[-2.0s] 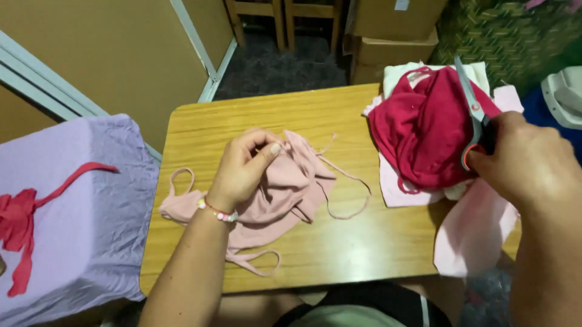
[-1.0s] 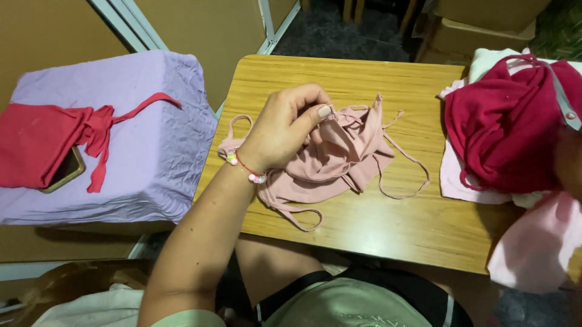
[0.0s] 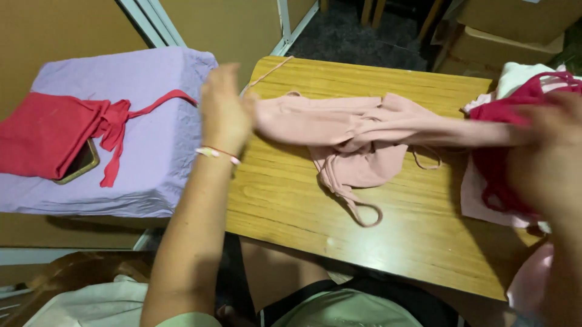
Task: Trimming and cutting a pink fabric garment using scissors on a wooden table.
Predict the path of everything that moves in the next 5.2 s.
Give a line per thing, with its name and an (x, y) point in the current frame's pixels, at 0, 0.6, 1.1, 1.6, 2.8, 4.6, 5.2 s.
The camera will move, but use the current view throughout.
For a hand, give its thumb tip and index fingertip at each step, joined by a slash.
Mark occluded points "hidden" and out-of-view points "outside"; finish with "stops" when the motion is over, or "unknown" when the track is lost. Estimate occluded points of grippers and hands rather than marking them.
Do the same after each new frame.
pink camisole top: (359, 136) (365, 139) (373, 132) (392, 120) (405, 160) (382, 18) outside
left hand: (245, 98)/(237, 66) (313, 140)/(342, 125) (348, 182)/(356, 181) (386, 145)/(386, 147) (399, 114)/(397, 75) outside outside
right hand: (532, 143)/(508, 110) (415, 152)/(405, 145) (387, 183)/(371, 165) (400, 164)/(391, 150) (439, 119)/(435, 126) outside outside

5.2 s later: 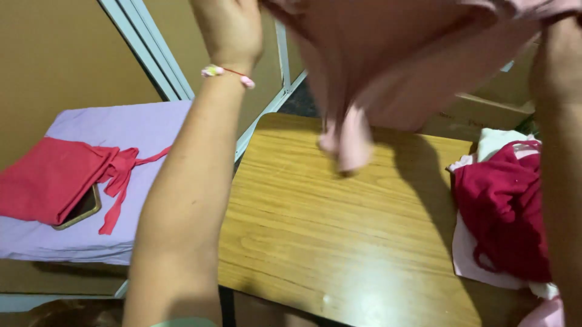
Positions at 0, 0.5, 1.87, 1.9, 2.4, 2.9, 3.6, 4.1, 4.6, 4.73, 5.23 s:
pink camisole top: (391, 55) (374, 129) (346, 202) (347, 202) (348, 206) (338, 208) (334, 201) (334, 203) (341, 218) (341, 213) (351, 301)
left hand: (267, 39)/(278, 45) (257, 123)/(282, 118) (260, 254)/(268, 247) (264, 257)/(271, 251) (232, 257)/(240, 268) (244, 238)/(243, 236) (226, 231)/(217, 235) (213, 230)/(213, 218) (192, 264)/(218, 250) (196, 256)/(217, 244) outside
right hand: (557, 6)/(537, 17) (478, 129)/(480, 140) (439, 297)/(423, 278) (436, 293)/(422, 279) (451, 316)/(440, 298) (467, 280)/(468, 262) (431, 301)/(442, 302) (416, 295)/(418, 277) outside outside/(467, 313) outside

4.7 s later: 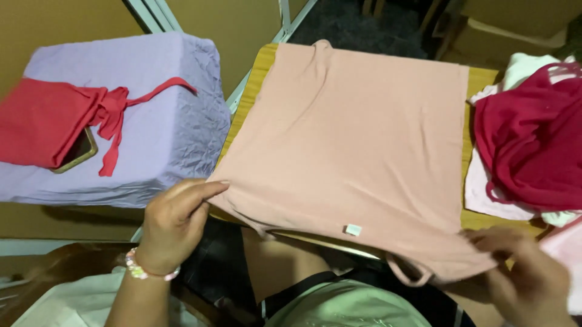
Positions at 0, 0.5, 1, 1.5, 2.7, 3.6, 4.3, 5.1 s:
pink camisole top: (355, 150) (370, 231) (365, 179) (365, 186) (329, 171) (332, 139) (330, 144) (337, 148)
left hand: (203, 196)/(224, 184) outside (244, 114)/(243, 107) (272, 174)/(259, 166) (302, 117)/(290, 73) (300, 221)/(320, 158) (356, 229)/(357, 231) (391, 243)/(390, 236)
right hand: (478, 261)/(478, 246) (526, 298)/(512, 315) (398, 199)/(397, 187) (443, 200)/(455, 168) (367, 143)/(367, 104) (419, 224)/(403, 179) (408, 242)/(405, 224) (411, 251)/(407, 235)

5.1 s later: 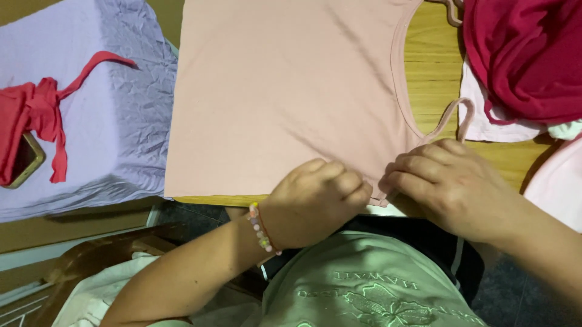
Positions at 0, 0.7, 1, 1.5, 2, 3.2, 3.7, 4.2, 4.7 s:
pink camisole top: (291, 95) (290, 85) (303, 97) (303, 107) (295, 104) (298, 108) (300, 104) (299, 107) (294, 105)
left hand: (367, 193)/(365, 186) (360, 162)/(373, 158) outside outside outside (410, 56)/outside (409, 81)/(430, 2) (414, 95)/(438, 13) (364, 226)/(391, 175)
right hand: (393, 196)/(387, 179) (410, 170)/(404, 157) (391, 195)/(379, 162) (411, 203)/(383, 185) (402, 237)/(393, 182) (399, 225)/(398, 167) (398, 229)/(395, 176) (412, 220)/(390, 187) (426, 229)/(397, 202)

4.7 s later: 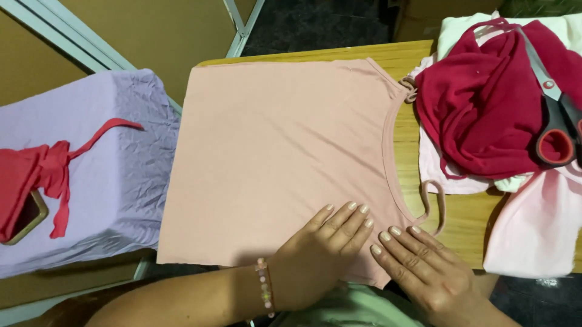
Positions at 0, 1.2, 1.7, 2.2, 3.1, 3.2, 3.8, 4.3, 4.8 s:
pink camisole top: (282, 163) (283, 160) (280, 157) (277, 153) (273, 154) (273, 153) (278, 149) (280, 150) (275, 154)
scissors with black and red handles: (549, 86) hidden hidden hidden (426, 314) (441, 313) (444, 309) (433, 325) (422, 315)
left hand: (349, 274)/(370, 224) (365, 172)/(372, 125) unknown

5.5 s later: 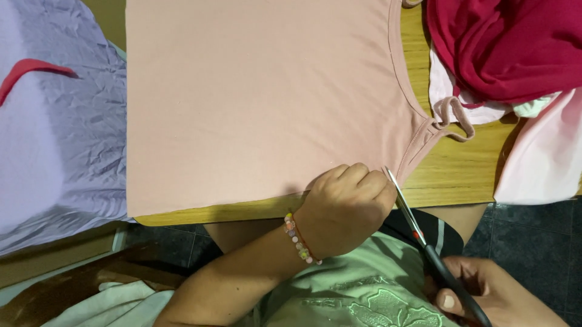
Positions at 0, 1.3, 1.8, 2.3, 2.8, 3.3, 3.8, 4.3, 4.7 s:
pink camisole top: (264, 100) (266, 95) (265, 96) (263, 96) (262, 95) (258, 94) (257, 92) (255, 91) (261, 88)
scissors with black and red handles: (418, 236) (418, 228) (415, 231) (412, 223) (413, 226) (411, 214) (413, 211) (412, 202) (406, 190)
left hand: (369, 183)/(371, 206) (380, 185)/(373, 214) (380, 193)/(378, 208) (385, 196)/(386, 195) (385, 198)/(385, 197) (393, 197)/(387, 201) (388, 195)/(385, 201) (392, 195)/(385, 203) (397, 191)/(385, 205)
right hand: (434, 294)/(448, 299) (437, 287)/(433, 293) (425, 288)/(442, 292) (423, 278)/(426, 286) (419, 283)/(432, 289) (424, 270)/(422, 279) (426, 268)/(430, 275) (428, 253)/(435, 268) (423, 235)/(426, 256)

